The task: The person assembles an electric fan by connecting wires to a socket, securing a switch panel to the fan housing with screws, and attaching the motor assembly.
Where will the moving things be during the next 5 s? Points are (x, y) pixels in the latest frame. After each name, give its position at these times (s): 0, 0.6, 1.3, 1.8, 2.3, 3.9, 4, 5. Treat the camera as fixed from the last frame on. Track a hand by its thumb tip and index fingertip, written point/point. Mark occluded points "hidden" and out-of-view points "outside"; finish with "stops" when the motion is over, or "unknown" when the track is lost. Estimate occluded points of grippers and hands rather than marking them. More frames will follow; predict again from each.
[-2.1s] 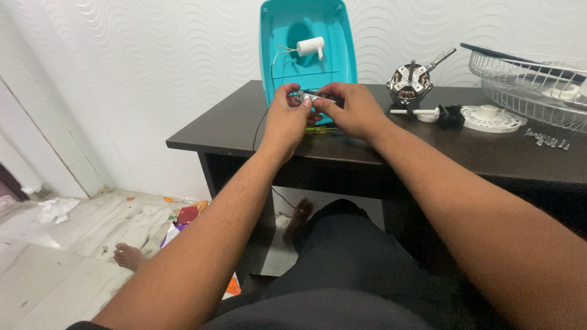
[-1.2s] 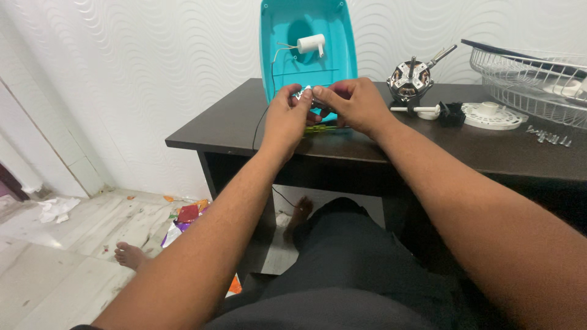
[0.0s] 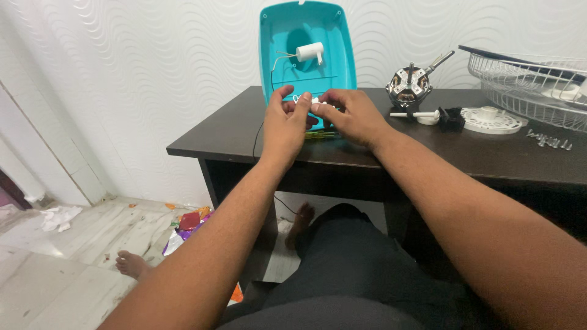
teal plastic fan base: (307, 65) (307, 65) (307, 65) (307, 65) (304, 67) (277, 88) (274, 82) (287, 72)
switch panel with white buttons: (311, 102) (402, 66) (361, 114) (373, 104) stops
white cylindrical capacitor with wires: (310, 51) (310, 51) (310, 51) (310, 51) (310, 51) hidden hidden (307, 63)
yellow screwdriver: (319, 134) (319, 134) (319, 134) (315, 126) (310, 118) (293, 71) (296, 64) (302, 64)
left hand: (307, 95)/(292, 89) (309, 101)/(289, 89) (308, 104)/(297, 90) (311, 87)/(311, 74) (299, 20)/(286, 7) (261, 66)/(252, 58) (269, 75)/(260, 55) (269, 72)/(264, 64)
right hand: (315, 107)/(319, 111) (389, 79)/(412, 70) (363, 117)/(379, 103) (310, 131)/(308, 117) (313, 128)/(323, 122) (278, 68)/(283, 77) (282, 63)/(284, 66) (282, 62)/(287, 58)

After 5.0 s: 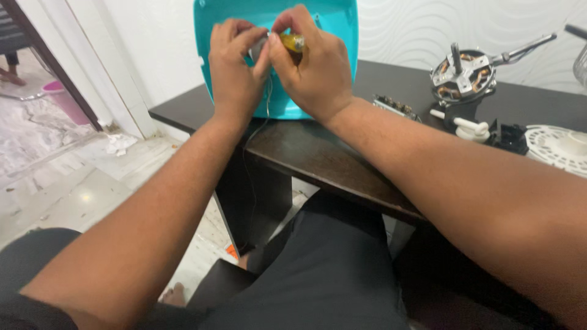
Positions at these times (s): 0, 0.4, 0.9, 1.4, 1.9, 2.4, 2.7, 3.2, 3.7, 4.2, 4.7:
teal plastic fan base: (277, 50) (273, 47) (276, 42) (277, 46) (282, 42) (285, 65) (285, 63) (290, 43) (291, 61) stops
white cylindrical capacitor with wires: (258, 50) (256, 46) (264, 46) (251, 46) (232, 38) (240, 51) (240, 50) (245, 46) (249, 58) stops
yellow screwdriver: (291, 42) (288, 39) (290, 38) (285, 49) (295, 55) (320, 38) (316, 34) (302, 14) (308, 34) (304, 39) (292, 49)
left hand: (271, 44)/(265, 33) (267, 40)/(262, 30) (272, 39)/(268, 26) (269, 41)/(264, 28) (268, 41)/(262, 16) (273, 51)/(270, 42) (272, 52)/(270, 46) (282, 54)/(274, 27) (288, 68)/(283, 37) (287, 67)/(282, 38) (286, 68)/(281, 42)
right hand: (271, 35)/(281, 30) (270, 31)/(278, 24) (274, 35)/(281, 27) (268, 48)/(271, 39) (262, 46)/(268, 45) (291, 41)/(295, 54) (287, 35)/(298, 53) (274, 18)/(282, 13) (268, 17)/(292, 35) (276, 36)/(289, 34) (278, 54)/(288, 41)

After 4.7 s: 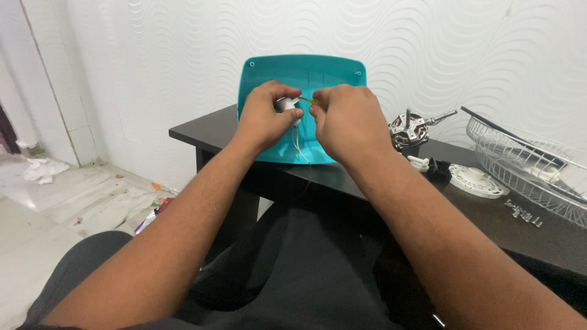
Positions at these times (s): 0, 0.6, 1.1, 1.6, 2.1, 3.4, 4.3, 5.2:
yellow screwdriver: (316, 103) (320, 101) (327, 99) (325, 101) (327, 113) (322, 114) (318, 119) (308, 125)
left hand: (300, 113)/(298, 95) (301, 114)/(298, 95) (299, 114)/(296, 97) (297, 113)/(296, 95) (298, 107)/(297, 91) (294, 98)/(292, 90) stops
right hand: (312, 106)/(316, 98) (307, 98)/(315, 96) (309, 96)/(322, 94) (307, 98)/(319, 95) (312, 102)/(321, 104) (312, 106)/(318, 101) (307, 113)/(313, 107) (301, 121)/(304, 114)

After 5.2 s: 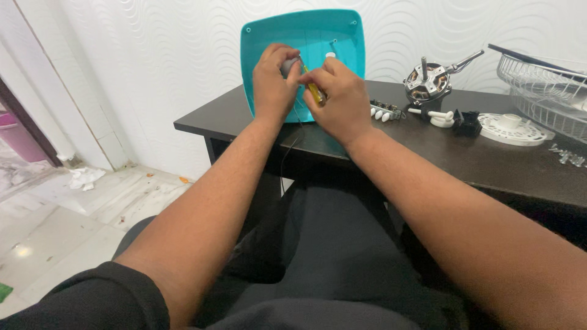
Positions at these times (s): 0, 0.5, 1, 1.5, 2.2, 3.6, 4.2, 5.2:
yellow screwdriver: (313, 88) (320, 86) (331, 82) (320, 88) (325, 68) (328, 51) (322, 54) (321, 63)
right hand: (305, 85)/(307, 77) (306, 80)/(312, 73) (316, 66)/(325, 74) (307, 78)/(309, 73) (305, 61)/(310, 57) (306, 48)/(320, 53) (303, 52)/(308, 39) (309, 64)/(313, 49)

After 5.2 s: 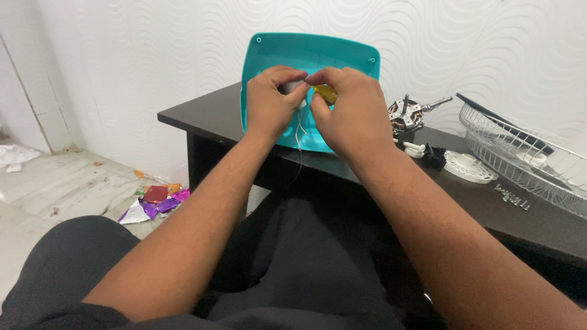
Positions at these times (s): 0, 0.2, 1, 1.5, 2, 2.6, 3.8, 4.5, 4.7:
white cylindrical capacitor with wires: (293, 88) (293, 88) (294, 91) (297, 96) (296, 101) (314, 87) (368, 151) (419, 166) (407, 164)
yellow screwdriver: (325, 93) (332, 91) (325, 94) (366, 154) (360, 191) (351, 240) (392, 160) stops
left hand: (306, 85)/(303, 75) (307, 85)/(304, 76) (307, 87)/(306, 76) (305, 84)/(303, 77) (301, 85)/(297, 78) (312, 63)/(309, 59) (363, 129)/(367, 130) (378, 142)/(379, 140) (376, 144)/(378, 141)
right hand: (314, 91)/(319, 78) (314, 84)/(326, 82) (311, 89)/(318, 80) (384, 140)/(384, 136) (276, 252)/(280, 245) (363, 199)/(363, 195) (362, 161)/(372, 140) (413, 172)/(429, 163) (414, 179)/(416, 158)

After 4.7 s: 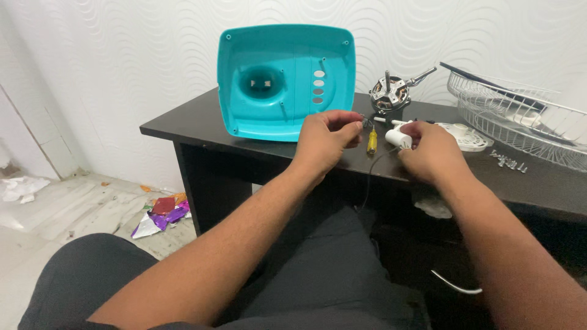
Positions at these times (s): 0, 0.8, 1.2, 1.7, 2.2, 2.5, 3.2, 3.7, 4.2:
left hand: (360, 124)/(362, 120) (367, 139)/(365, 125) (369, 141)/(371, 129) (369, 143)/(373, 131) (369, 143)/(372, 132) (369, 144)/(373, 134) (371, 143)/(374, 134) (321, 75)/(324, 73) (219, 36)/(204, 42)
right hand: (406, 154)/(406, 132) (369, 138)/(371, 126) (450, 147)/(451, 140) (519, 168)/(529, 164) (523, 179)/(533, 179) (518, 181)/(525, 174) (516, 181)/(518, 172) (515, 179)/(524, 179) (524, 174)/(526, 176)

